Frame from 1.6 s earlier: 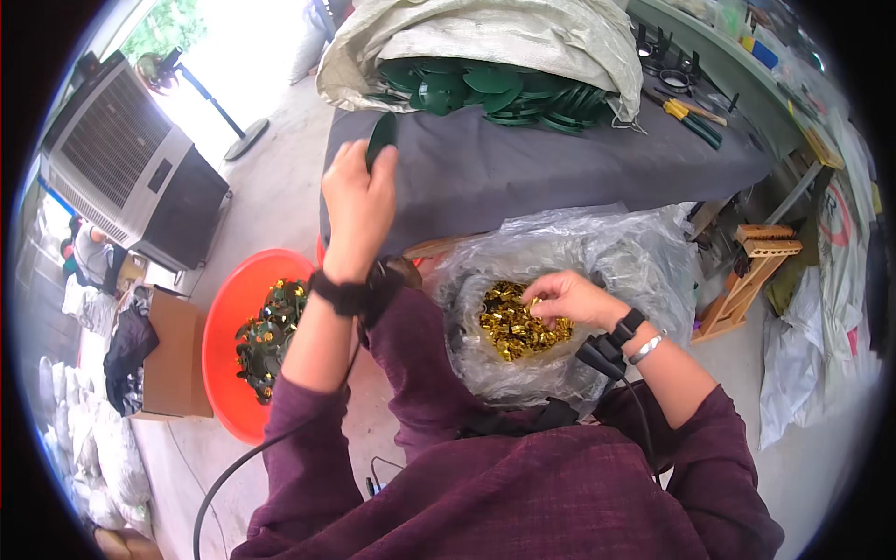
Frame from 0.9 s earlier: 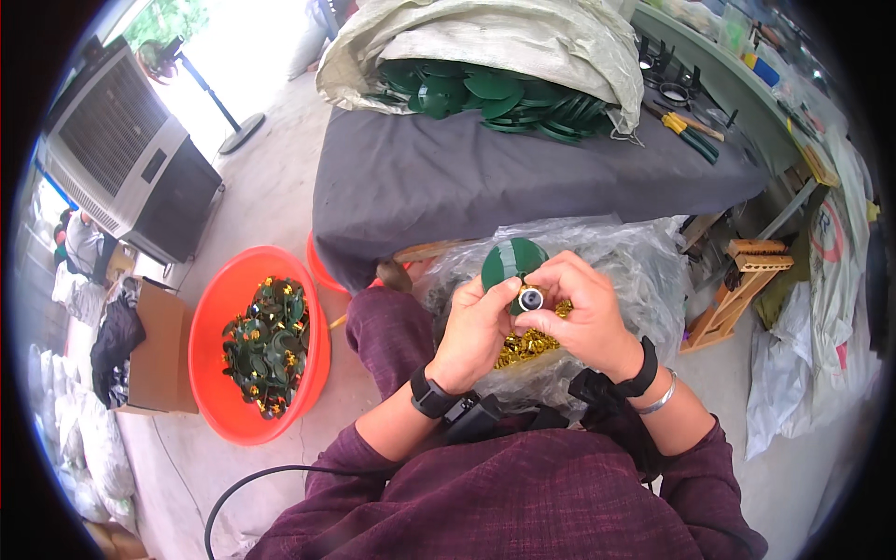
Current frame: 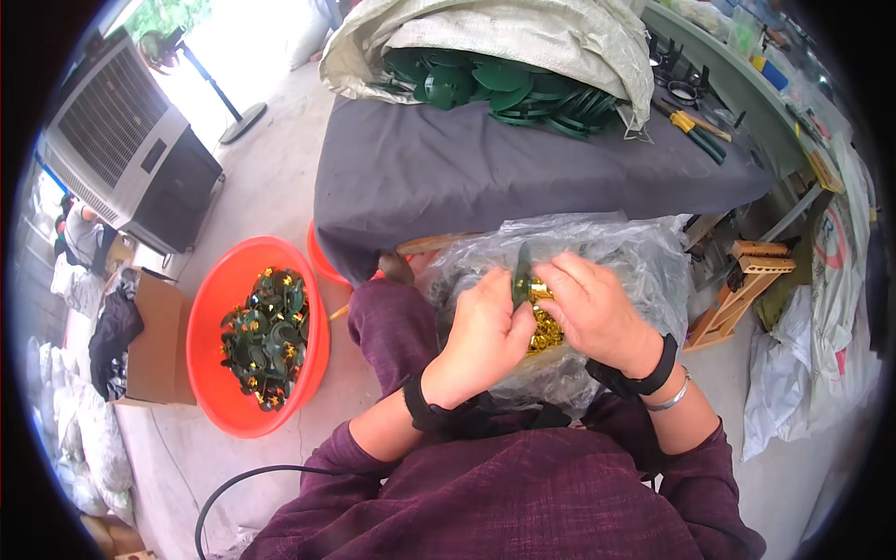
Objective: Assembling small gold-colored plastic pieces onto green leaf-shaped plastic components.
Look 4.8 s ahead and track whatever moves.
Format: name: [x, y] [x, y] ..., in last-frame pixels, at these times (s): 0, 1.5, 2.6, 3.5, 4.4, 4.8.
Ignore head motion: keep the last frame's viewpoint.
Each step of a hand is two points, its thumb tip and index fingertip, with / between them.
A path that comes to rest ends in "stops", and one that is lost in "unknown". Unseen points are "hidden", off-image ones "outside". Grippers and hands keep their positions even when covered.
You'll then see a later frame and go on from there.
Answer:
green plastic leaf disc: hidden hidden hidden [526, 141] [513, 266] [518, 273]
left hand: [524, 306]/[526, 289] [447, 143]/[450, 116] [477, 128]/[470, 122] [524, 150]/[495, 121] [514, 290]/[520, 273] [518, 297]/[525, 276]
right hand: [543, 304]/[543, 271] [545, 325]/[539, 315] [545, 336]/[545, 336] [552, 340]/[544, 331] [540, 298]/[540, 265] [541, 300]/[541, 267]

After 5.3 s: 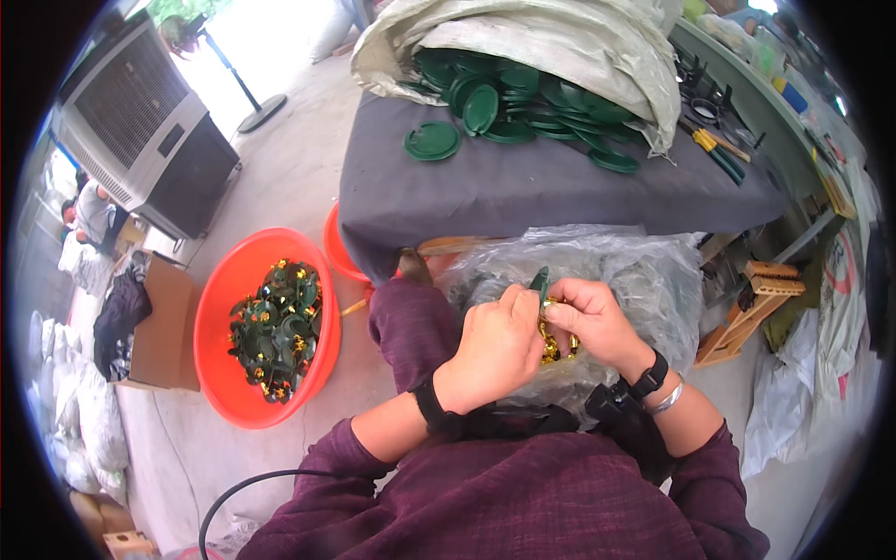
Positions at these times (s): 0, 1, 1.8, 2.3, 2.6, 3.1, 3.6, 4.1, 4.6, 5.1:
green plastic leaf disc: [431, 140] hidden [454, 174] [430, 162] [479, 257] [527, 296] [531, 304] [378, 264] hidden hidden
small gold plastic cap: hidden hidden hidden hidden [540, 314] [556, 305] [550, 309] [404, 269] hidden hidden
left hand: [526, 328]/[531, 308] [460, 174]/[456, 173] [461, 186]/[453, 187] [435, 185]/[427, 188] [478, 274]/[473, 282] [526, 319]/[530, 315] [531, 325]/[533, 312] [380, 289]/[380, 280] [464, 150]/[441, 132] [462, 131]/[454, 134]
right hand: [544, 320]/[542, 311] [566, 336]/[561, 332] [556, 357]/[555, 354] [545, 355]/[546, 347] [540, 327]/[531, 312] [551, 322]/[550, 294] [550, 321]/[548, 295] [543, 329]/[539, 323] [553, 357]/[548, 352] [551, 367]/[543, 355]

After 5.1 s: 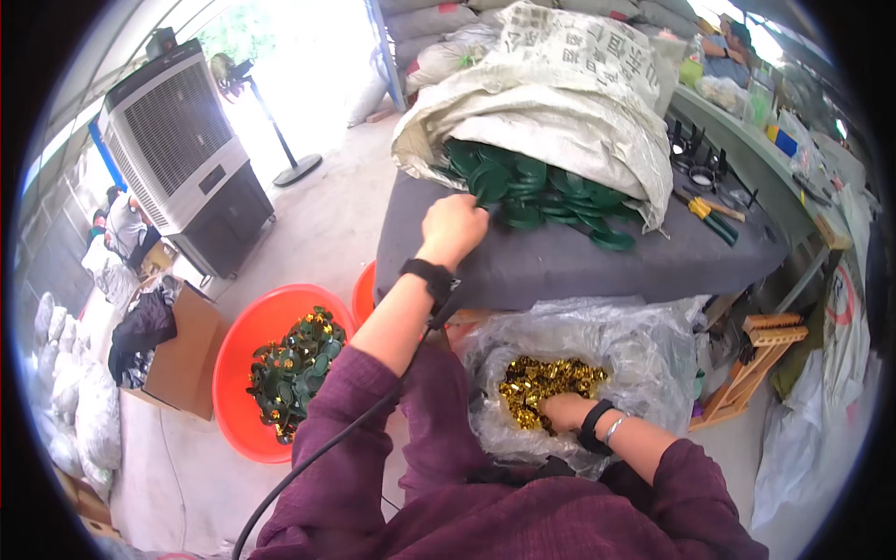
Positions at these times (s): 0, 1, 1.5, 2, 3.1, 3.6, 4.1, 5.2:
green plastic leaf disc: [483, 196] [523, 350] [528, 360] [531, 370] hidden hidden hidden hidden
green plastic leaf disc: [522, 220] [522, 220] [522, 220] [522, 220] [522, 220] [516, 221] [499, 240] [534, 364]
left hand: [477, 210]/[471, 212] [515, 370]/[510, 374] [527, 379]/[528, 372] [530, 389]/[529, 382] [442, 258]/[448, 231] [499, 232]/[496, 233] [483, 252]/[481, 245] [530, 389]/[533, 378]
right hand: [556, 425]/[549, 414] [553, 380]/[546, 362] [551, 383]/[552, 359] [547, 388]/[557, 375] [564, 408]/[557, 402] [563, 414]/[558, 406] [558, 413]/[551, 406] [547, 385]/[548, 369]

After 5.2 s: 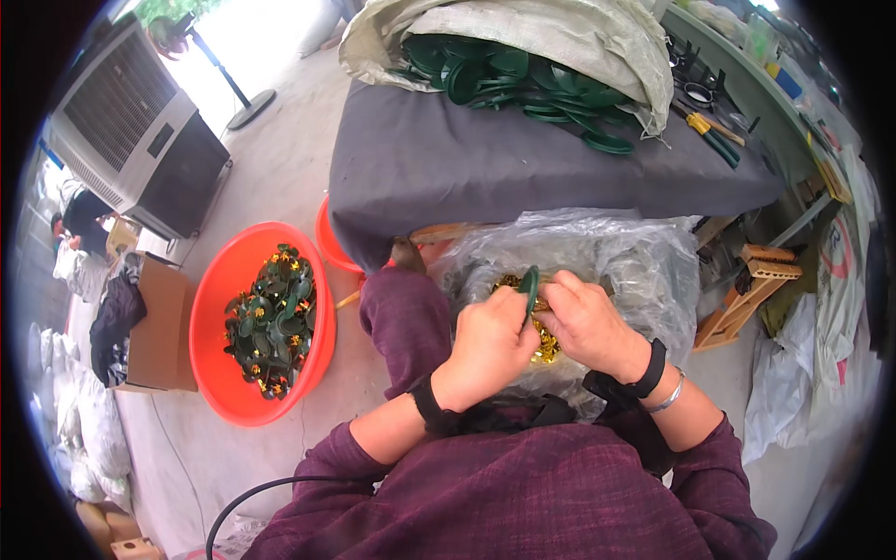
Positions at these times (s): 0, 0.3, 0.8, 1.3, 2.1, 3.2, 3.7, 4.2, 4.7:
green plastic leaf disc: hidden hidden hidden [507, 105] [424, 118] [508, 269] [473, 303] hidden hidden
small gold plastic cap: hidden hidden hidden hidden [535, 328] [531, 276] [488, 305] hidden hidden
left hand: [523, 321]/[526, 308] [507, 332]/[517, 317] [311, 209]/[300, 179] [491, 117]/[485, 112] [414, 129]/[414, 123] [513, 291]/[514, 281] [466, 315]/[462, 307] [383, 160]/[381, 119] [423, 139]/[421, 137]
right hand: [543, 315]/[543, 297] [528, 319]/[528, 323] [547, 344]/[544, 334] [552, 352]/[552, 345] [544, 347]/[537, 331] [535, 290]/[531, 264] [508, 310]/[497, 312] [552, 343]/[550, 339] [542, 319]/[533, 305]

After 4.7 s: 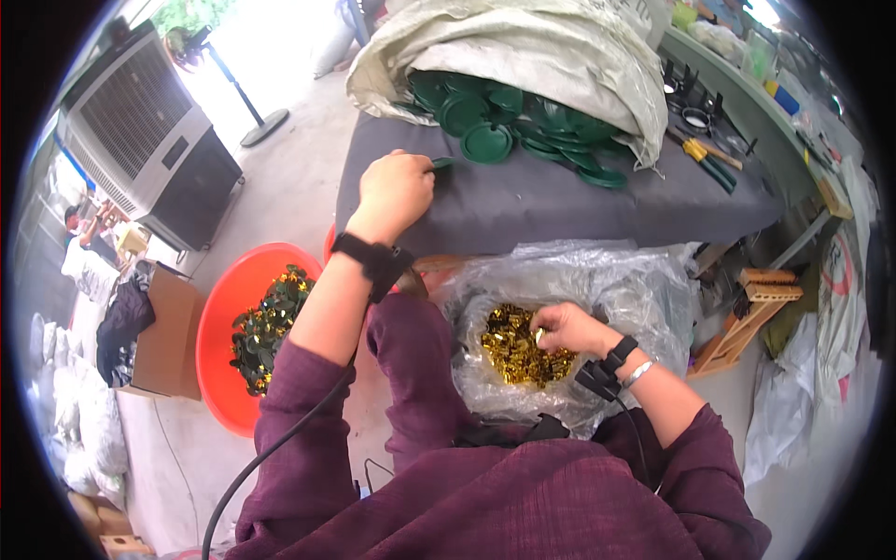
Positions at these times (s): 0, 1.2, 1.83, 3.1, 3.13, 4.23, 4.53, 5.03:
green plastic leaf disc: [440, 164] [508, 309] [497, 324] hidden hidden hidden hidden hidden
small gold plastic cap: [542, 336] [531, 318] [505, 342] hidden hidden hidden hidden hidden
green plastic leaf disc: [486, 143] [486, 143] [486, 143] [492, 152] [485, 152] [513, 303] [513, 310] [466, 324]
small gold plastic cap: hidden hidden hidden hidden hidden [539, 308] [535, 314] [486, 328]
left hand: [428, 173]/[426, 172] [509, 333]/[504, 322] [479, 349]/[482, 334] [479, 163]/[473, 165] [477, 166]/[468, 168] [518, 322]/[529, 311] [516, 330]/[523, 316] [455, 337]/[452, 328]
right hand: [539, 347]/[531, 333] [531, 328]/[527, 306] [517, 332]/[513, 339] [558, 365]/[552, 361] [557, 362]/[549, 359] [541, 315]/[532, 297] [532, 324]/[533, 304] [513, 333]/[505, 339]

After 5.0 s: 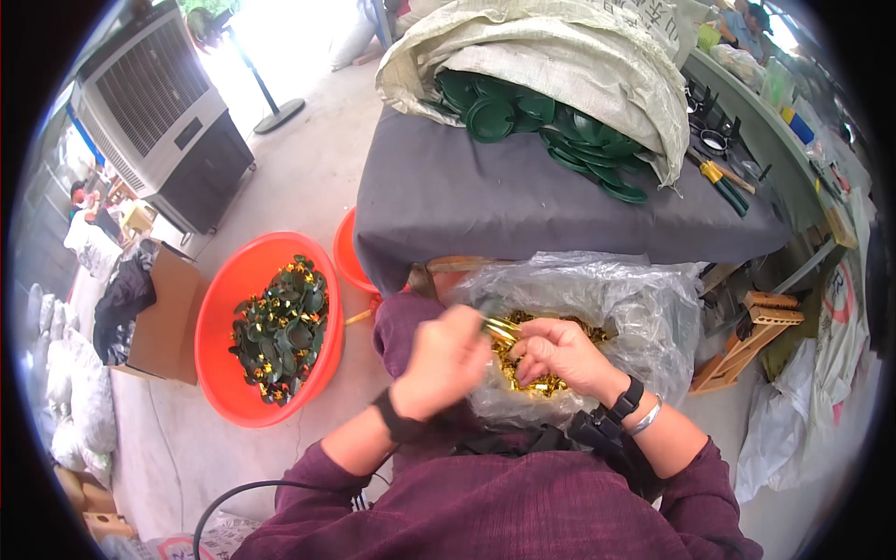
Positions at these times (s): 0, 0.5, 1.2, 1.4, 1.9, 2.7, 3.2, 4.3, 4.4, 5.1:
green plastic leaf disc: [490, 119] [490, 119] [498, 129] [488, 160] [474, 242] [526, 312] [539, 323] hidden hidden hidden
small gold plastic cap: hidden hidden hidden hidden hidden hidden hidden [552, 332] [556, 336] [565, 316]
green plastic leaf disc: hidden hidden hidden hidden hidden hidden hidden hidden [609, 175] [518, 174]
left hand: [471, 338]/[469, 329] [393, 174]/[383, 140] [486, 141]/[489, 132] [465, 158]/[481, 150] [474, 225]/[469, 192] [529, 329]/[525, 315] [539, 350]/[540, 331] [545, 180]/[562, 162] [580, 184]/[594, 172] [509, 187]/[504, 184]
right hand: [529, 338]/[519, 343] [558, 376]/[556, 374] [560, 378]/[556, 374] [564, 379]/[563, 373] [556, 337]/[548, 326] [556, 338]/[558, 309] [550, 342]/[552, 316] [548, 343]/[543, 329] [552, 346]/[548, 331] [561, 327]/[559, 309]

